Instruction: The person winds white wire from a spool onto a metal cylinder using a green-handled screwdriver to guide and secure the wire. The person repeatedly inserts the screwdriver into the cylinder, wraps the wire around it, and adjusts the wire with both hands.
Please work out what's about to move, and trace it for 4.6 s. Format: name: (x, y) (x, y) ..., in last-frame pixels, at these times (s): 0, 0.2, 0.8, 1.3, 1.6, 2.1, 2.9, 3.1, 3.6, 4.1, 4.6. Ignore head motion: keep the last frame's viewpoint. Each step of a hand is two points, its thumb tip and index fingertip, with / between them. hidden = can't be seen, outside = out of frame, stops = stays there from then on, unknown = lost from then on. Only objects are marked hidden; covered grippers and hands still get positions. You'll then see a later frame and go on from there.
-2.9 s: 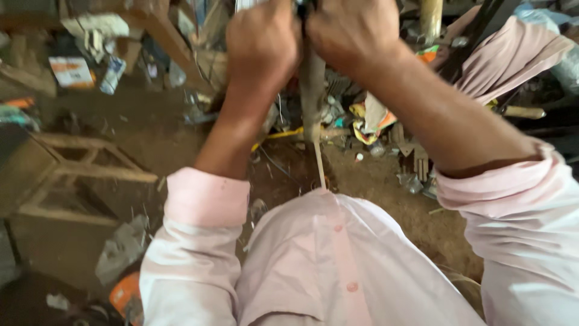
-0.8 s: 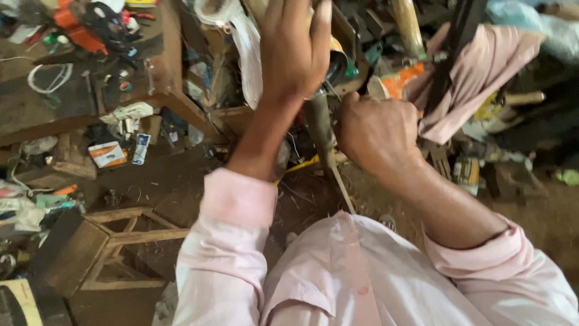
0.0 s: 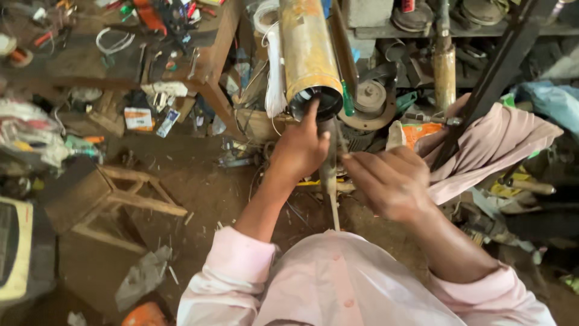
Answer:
thin metal rod: (342, 143) (360, 156) (382, 162) (394, 172) (400, 176) (395, 164) (349, 98) (345, 97) (341, 94) (337, 93) (337, 91)
left hand: (327, 134)/(313, 97) (344, 131)/(315, 97) (350, 122)/(323, 113) (348, 128)/(328, 116) (347, 128)/(336, 118) (342, 122)/(340, 118) (344, 118)/(335, 88) (348, 116)/(342, 100) (351, 116)/(350, 111) (353, 117)/(354, 117) (354, 117)/(355, 119)
right hand: (356, 177)/(348, 157) (374, 183)/(369, 171) (400, 187)/(393, 178) (403, 186)/(397, 173) (408, 188)/(405, 176) (401, 171)/(398, 169) (366, 105)/(356, 102) (365, 105)/(356, 104) (364, 102)/(353, 104) stops

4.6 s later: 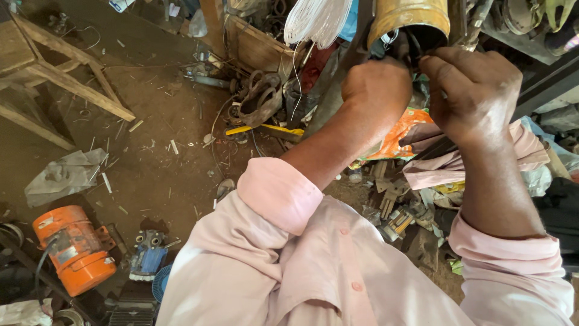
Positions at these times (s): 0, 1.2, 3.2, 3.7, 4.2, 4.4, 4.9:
left hand: (391, 83)/(389, 85) (374, 61)/(374, 62) (366, 56)/(366, 60) unknown
right hand: (439, 73)/(428, 68) (417, 80)/(416, 74) unknown

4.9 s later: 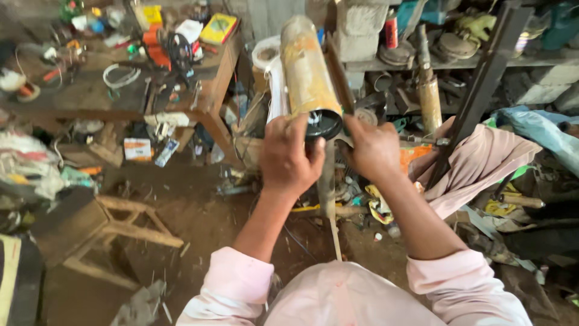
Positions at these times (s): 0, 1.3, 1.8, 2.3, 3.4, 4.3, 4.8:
brass-coloured metal cylinder: (308, 74) (312, 70) (297, 76) (326, 75) (317, 106) stops
green-handled screwdriver: hidden (573, 265) outside (547, 231) (388, 185) (365, 194) (304, 176)
hanging coil of white wire: (277, 92) (378, 109) (387, 115) (399, 122) (322, 167) stops
dark metal swivel cradle: (338, 77) (313, 98) (294, 106) (298, 97) (291, 113) stops
left hand: (321, 142)/(307, 115) (242, 103)/(239, 73) (402, 56)/(377, 31) (348, 108)/(374, 76) (291, 169)/(285, 152) (326, 202)/(323, 185) (331, 225)/(329, 207)
right hand: (341, 145)/(348, 121) outside outside outside (420, 220)/(400, 200) (356, 204)/(357, 189) (290, 184)/(303, 173)

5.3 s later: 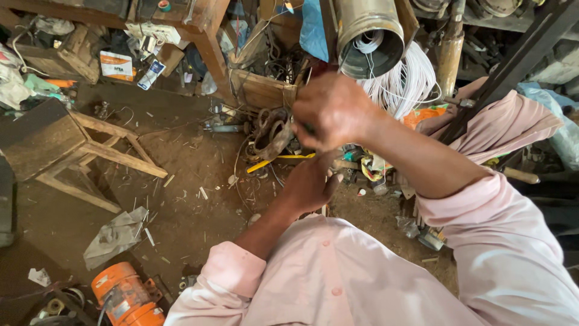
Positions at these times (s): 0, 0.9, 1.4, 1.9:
green-handled screwdriver: (309, 125) (372, 101) (427, 79) hidden
left hand: (339, 177)/(336, 157) (322, 169)/(319, 140) (333, 177)/(333, 149) (331, 175)/(331, 146)
right hand: (297, 126)/(312, 116) (441, 88)/(419, 89) (449, 83)/(421, 83) (483, 43)/(442, 63)

